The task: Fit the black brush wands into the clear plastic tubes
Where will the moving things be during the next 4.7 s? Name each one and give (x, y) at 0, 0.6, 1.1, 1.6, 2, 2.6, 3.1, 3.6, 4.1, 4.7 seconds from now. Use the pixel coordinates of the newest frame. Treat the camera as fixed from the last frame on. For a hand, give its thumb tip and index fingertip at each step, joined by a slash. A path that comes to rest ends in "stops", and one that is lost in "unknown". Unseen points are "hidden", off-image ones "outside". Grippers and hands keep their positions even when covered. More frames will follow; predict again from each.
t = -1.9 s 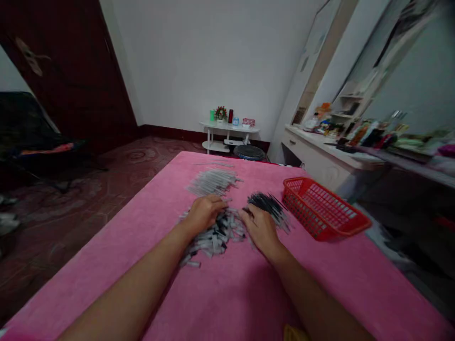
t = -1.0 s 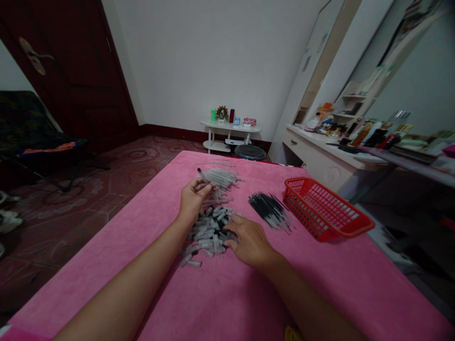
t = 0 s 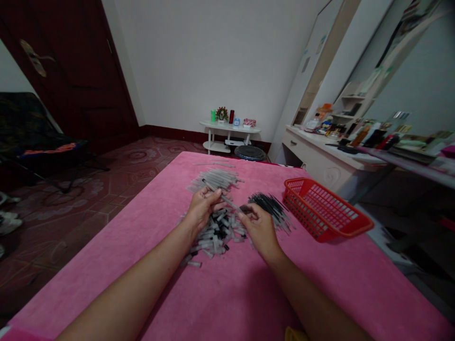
clear plastic tube: (222, 197) (227, 203) (228, 203) (271, 180) (312, 199) hidden hidden hidden hidden hidden
clear plastic tube: hidden hidden hidden hidden hidden (216, 199) (217, 199) (217, 200) (222, 204) (229, 209)
left hand: (223, 191)/(220, 190) (230, 197)/(221, 194) (233, 203)/(224, 199) (218, 193)/(220, 189) (207, 201)/(210, 199) (207, 205)/(216, 200) (211, 203)/(218, 201) (210, 203)/(218, 199) (209, 207)/(224, 203) (218, 208)/(230, 206)
right hand: (240, 214)/(239, 212) (243, 215)/(241, 213) (245, 218)/(247, 220) (283, 190)/(280, 190) (317, 201)/(321, 202) (271, 210)/(270, 209) (268, 218)/(269, 219) (263, 216)/(259, 214) (263, 215)/(258, 213) (257, 215)/(252, 215)

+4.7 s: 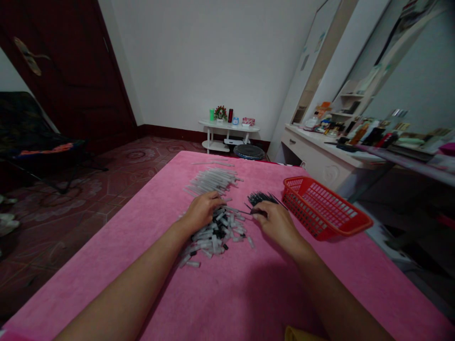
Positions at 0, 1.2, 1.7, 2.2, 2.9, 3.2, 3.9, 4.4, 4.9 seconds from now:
clear plastic tube: (227, 208) (194, 180) (195, 180) (213, 196) (227, 206) (228, 207) (233, 209) stops
left hand: (217, 207)/(229, 205) (201, 183)/(198, 179) (204, 185)/(200, 181) (212, 195)/(216, 190) (220, 208)/(229, 205) (221, 208)/(230, 206) stops
right hand: (256, 214)/(252, 214) (250, 240)/(253, 237) (229, 240)/(228, 239) (236, 226)/(231, 223) (246, 212)/(249, 209) (246, 213)/(247, 211) (247, 208)/(246, 217) stops

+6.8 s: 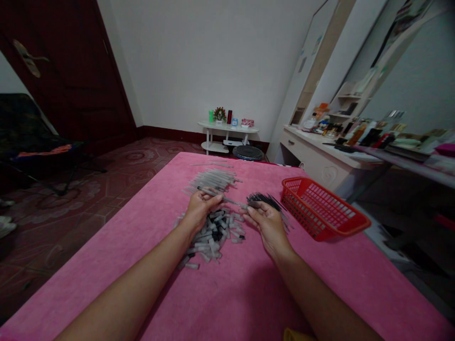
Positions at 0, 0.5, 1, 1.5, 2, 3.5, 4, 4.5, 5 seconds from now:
clear plastic tube: (225, 199) (227, 204) (226, 206) (249, 193) (313, 195) hidden hidden hidden hidden
clear plastic tube: hidden hidden hidden hidden hidden (219, 203) (223, 209) (216, 197) (200, 192)
thin black wand: hidden hidden hidden hidden hidden (241, 213) (241, 214) (228, 195) hidden
left hand: (223, 196)/(216, 193) (228, 202)/(218, 200) (230, 207)/(219, 203) (224, 199)/(224, 197) (197, 202)/(203, 198) (213, 205)/(220, 203) (217, 209)/(226, 208) (212, 200)/(219, 196) (206, 192)/(208, 187)
right hand: (248, 207)/(251, 206) (244, 210)/(246, 210) (246, 217)/(248, 217) (265, 199)/(265, 197) (322, 192)/(327, 193) (251, 218)/(251, 218) (252, 217)/(249, 218) (249, 210)/(247, 207) (243, 236)/(243, 237)

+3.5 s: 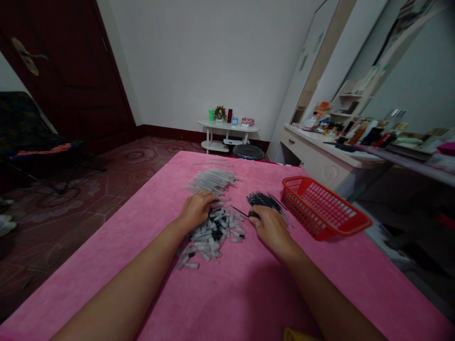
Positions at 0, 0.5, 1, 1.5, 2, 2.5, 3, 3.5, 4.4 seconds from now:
clear plastic tube: (219, 202) (223, 208) (216, 197) (200, 191) (228, 209) (234, 213) stops
thin black wand: (241, 212) (241, 213) (228, 194) hidden hidden hidden hidden hidden hidden
left hand: (213, 204)/(220, 202) (217, 208)/(226, 207) (213, 199)/(219, 195) (206, 191)/(208, 186) (222, 208)/(229, 206) (226, 212)/(234, 211) stops
right hand: (252, 217)/(251, 217) (252, 216)/(250, 217) (249, 209)/(247, 206) (243, 235)/(243, 236) (245, 224)/(244, 227) (244, 217)/(242, 215) (245, 217)/(242, 216) (243, 218)/(241, 213) (241, 215)/(243, 220)

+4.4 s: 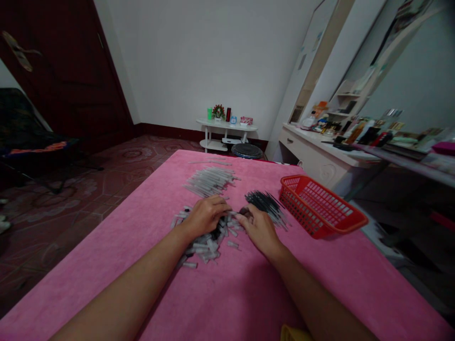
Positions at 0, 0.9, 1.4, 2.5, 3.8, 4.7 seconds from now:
clear plastic tube: (231, 212) (231, 212) (231, 212) (231, 212) (220, 197) (216, 192)
left hand: (225, 212)/(234, 211) (224, 212)/(234, 212) (223, 212)/(233, 212) (223, 211)/(233, 212) (215, 200)/(225, 197) (212, 187)/(198, 182)
right hand: (239, 214)/(240, 219) (239, 215)/(241, 221) (237, 215)/(239, 221) (239, 212)/(241, 229) (228, 244)/(231, 238) (245, 206)/(244, 206)

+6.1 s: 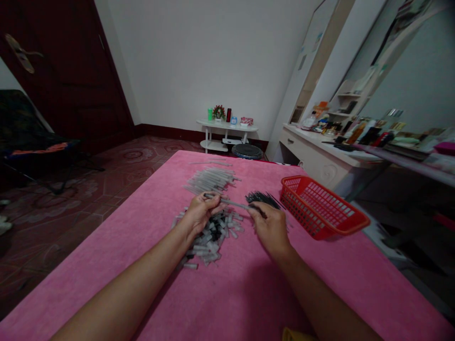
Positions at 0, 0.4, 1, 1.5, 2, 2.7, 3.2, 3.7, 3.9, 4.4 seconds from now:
clear plastic tube: (229, 201) (230, 201) (230, 200) (230, 200) (231, 201) (313, 192) hidden hidden hidden hidden
clear plastic tube: hidden hidden hidden hidden hidden hidden hidden hidden (199, 194) (215, 199)
left hand: (223, 197)/(218, 196) (225, 199)/(220, 196) (226, 198)/(223, 196) (224, 194)/(219, 194) (228, 200)/(224, 199) (197, 196)/(203, 192) (196, 200)/(202, 196) (196, 198)/(200, 196) (198, 199)/(205, 195) (209, 200)/(216, 198)

